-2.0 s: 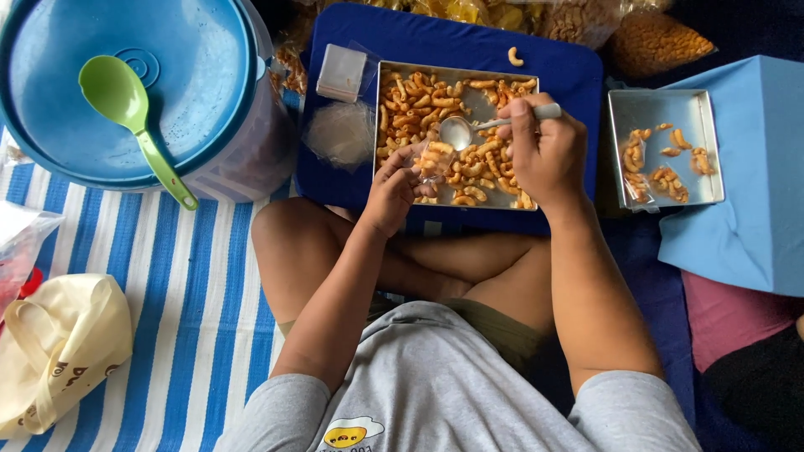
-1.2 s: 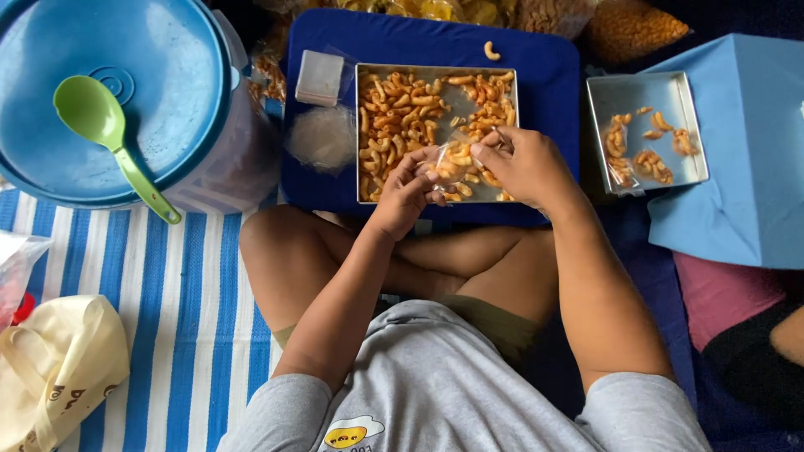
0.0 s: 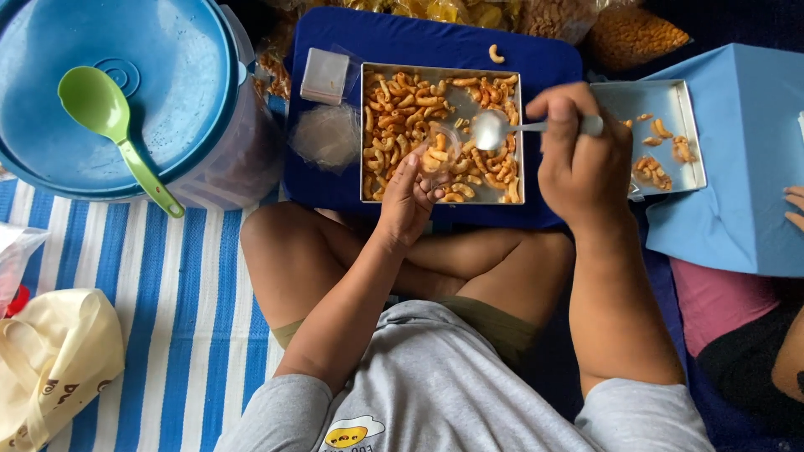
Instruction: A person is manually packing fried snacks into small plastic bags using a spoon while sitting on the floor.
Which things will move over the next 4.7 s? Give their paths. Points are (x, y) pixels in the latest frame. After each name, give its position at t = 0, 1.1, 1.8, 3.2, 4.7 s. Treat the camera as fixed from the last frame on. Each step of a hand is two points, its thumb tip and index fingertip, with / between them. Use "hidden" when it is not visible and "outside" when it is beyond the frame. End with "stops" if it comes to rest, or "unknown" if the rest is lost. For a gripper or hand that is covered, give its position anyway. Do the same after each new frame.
small metal spoon: (528, 127) (496, 114) (470, 132) (491, 133) (455, 136)
small clear plastic snack bag: (436, 154) (377, 152) (364, 153) (378, 155) (412, 154)
left hand: (411, 159)/(427, 146) (355, 160)/(364, 145) (342, 164)/(352, 149) (358, 165)/(367, 153) (399, 156)/(409, 139)
right hand: (557, 103)/(533, 120) (523, 105)/(514, 110) (494, 126)/(478, 130) (516, 115)/(498, 126) (480, 134)/(471, 139)

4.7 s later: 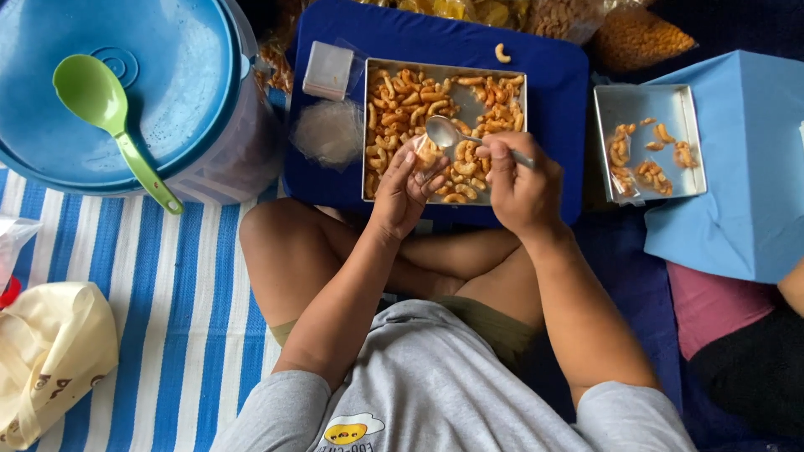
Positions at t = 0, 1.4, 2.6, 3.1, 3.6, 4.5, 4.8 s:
small metal spoon: (472, 141) (548, 227) (652, 225) (606, 211) (557, 208) (457, 204) (466, 203)
small clear plastic snack bag: (427, 157) (499, 178) (642, 171) (660, 162) stops
small clear plastic snack bag: hidden hidden hidden (329, 140) (329, 142) (415, 174) (418, 167)
left hand: (410, 156)/(420, 139) (464, 169)/(476, 157) (324, 165)/(313, 141) (320, 152)/(321, 143) (324, 132)/(323, 129) (413, 161)/(410, 157) (411, 149)/(410, 165)
right hand: (499, 141)/(488, 144) (517, 170)/(524, 176) (664, 178)/(663, 180) (602, 149)/(602, 147) (480, 169)/(474, 156) (414, 150)/(423, 175) (423, 151)/(422, 160)

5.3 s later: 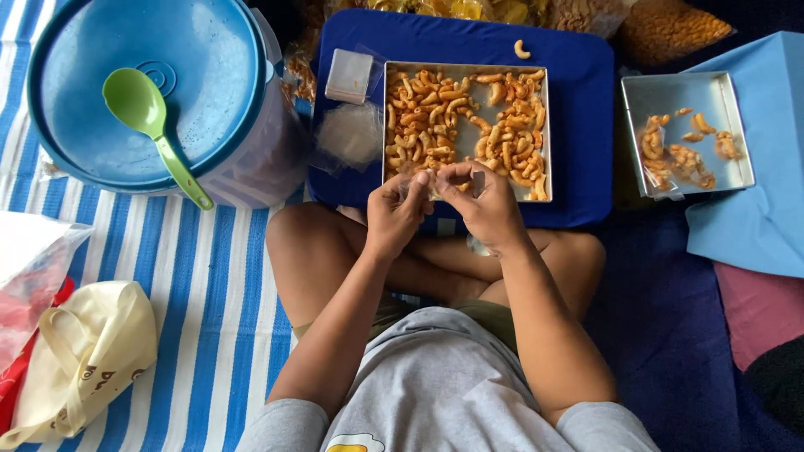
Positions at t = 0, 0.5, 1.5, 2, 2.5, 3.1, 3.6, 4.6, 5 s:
small metal spoon: (479, 226) (482, 221) (486, 219) (471, 226) (455, 233) (470, 234) (494, 115) (456, 199) (504, 139)
small clear plastic snack bag: (433, 186) (438, 180) (438, 190) (423, 178) (432, 180) (412, 175) (356, 214) (350, 232) (351, 226)
left hand: (428, 172)/(428, 201) (438, 162)/(431, 191) (415, 165)/(425, 155) (398, 151)/(421, 156) (412, 159)/(429, 139) (377, 150)/(398, 138) (334, 186)/(351, 180) (337, 200)/(351, 195) (339, 198)/(353, 192)
right hand: (433, 178)/(437, 171) (442, 169)/(445, 166) (446, 186)/(459, 190) (426, 176)/(444, 187) (419, 178)/(431, 196) (426, 179)/(430, 181) (520, 105)/(505, 111) (499, 174)/(483, 196) (542, 128)/(520, 136)

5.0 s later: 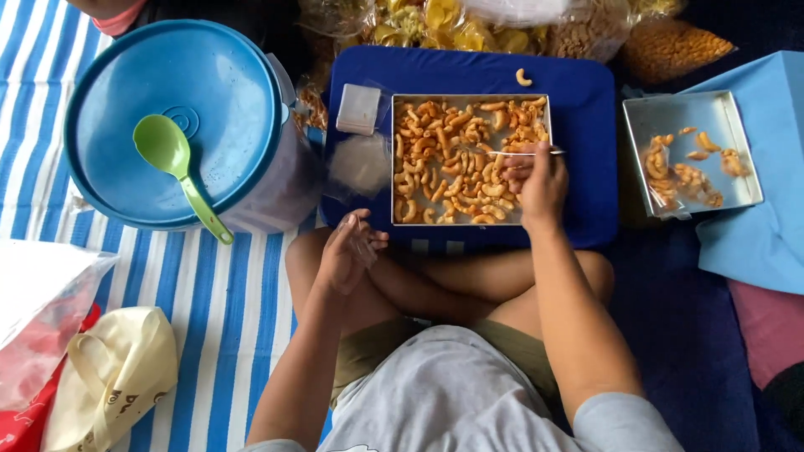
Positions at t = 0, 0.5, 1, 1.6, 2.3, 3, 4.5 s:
small metal spoon: (510, 154) (509, 170) (525, 143) (573, 155) (535, 166) (519, 171) (489, 179)
small clear plastic snack bag: (362, 245) (364, 242) (365, 240) (366, 237) (364, 239) (432, 164) (466, 188)
left hand: (350, 218)/(363, 211) (354, 214)/(368, 207) (355, 214)/(368, 208) (353, 211)/(369, 205) (349, 210)/(366, 204) (397, 141)/(422, 139) (462, 164)/(476, 186)
right hand: (547, 143)/(525, 151) (521, 189)/(513, 168) (526, 170)/(521, 143) (592, 170)/(583, 158) (566, 165)/(545, 163) (560, 161)/(534, 168) (494, 165)/(489, 178)

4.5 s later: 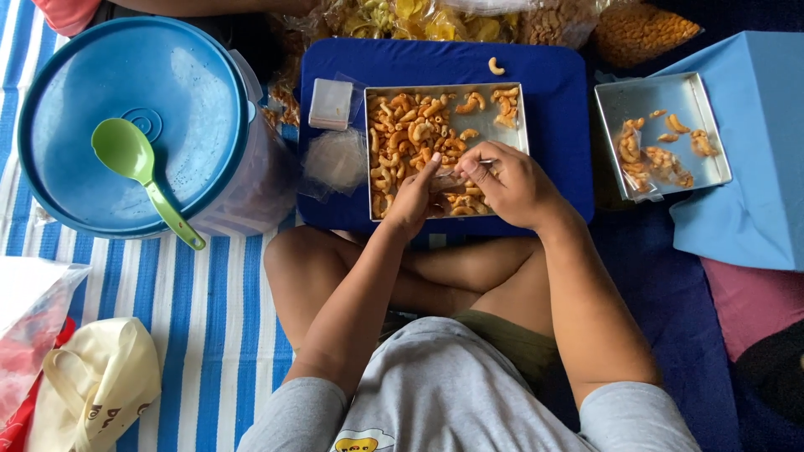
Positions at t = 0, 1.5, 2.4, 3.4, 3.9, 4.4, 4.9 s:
small metal spoon: (462, 169) (507, 144) (474, 158) (480, 138) (517, 137) (499, 153) (485, 147)
small clear plastic snack bag: (442, 181) (397, 161) (430, 178) (417, 165) (368, 166) (387, 168) (420, 170)
left hand: (437, 156)/(453, 178) (375, 149)/(402, 165) (411, 161)/(426, 168) (384, 152)/(411, 147) (339, 158)/(366, 158) (359, 156)/(384, 163) (394, 154)/(416, 161)
right hand: (466, 155)/(462, 169) (542, 135)/(518, 141) (492, 129)/(478, 153) (509, 123)/(492, 134) (537, 136)/(525, 137) (536, 142)/(512, 150) (521, 123)/(498, 143)

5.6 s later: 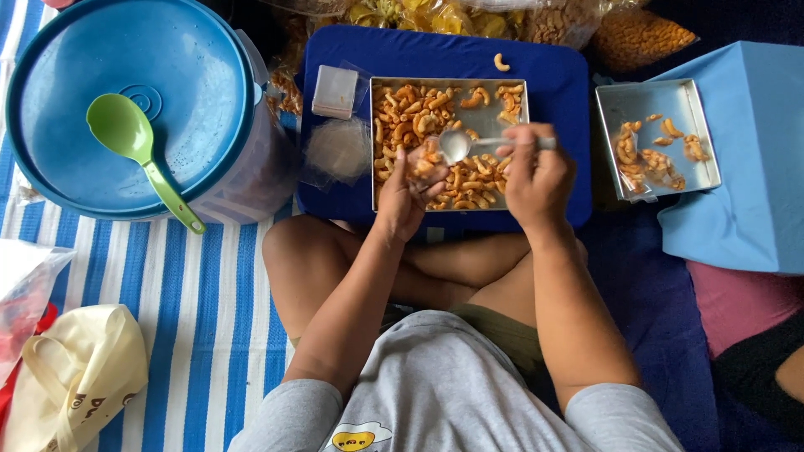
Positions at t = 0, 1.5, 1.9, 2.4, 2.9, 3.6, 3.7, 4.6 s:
small metal spoon: (492, 142) (520, 127) (472, 135) (491, 135) (494, 134) (507, 130) (506, 132) (483, 148)
small clear plastic snack bag: (425, 164) (398, 162) (400, 165) (400, 166) (427, 162) (439, 161) (438, 160) (432, 165)
left hand: (397, 151)/(423, 149) (369, 156)/(388, 155) (369, 158)/(389, 158) (371, 158)/(388, 160) (398, 150)/(420, 153) (413, 153)/(434, 151) stops
right hand: (529, 125)/(507, 136) (540, 126)/(527, 128) (498, 121)/(482, 128) (525, 119)/(502, 129) (527, 108)/(503, 128) (540, 113)/(518, 127) (531, 121)/(513, 132) (503, 140)/(490, 147)

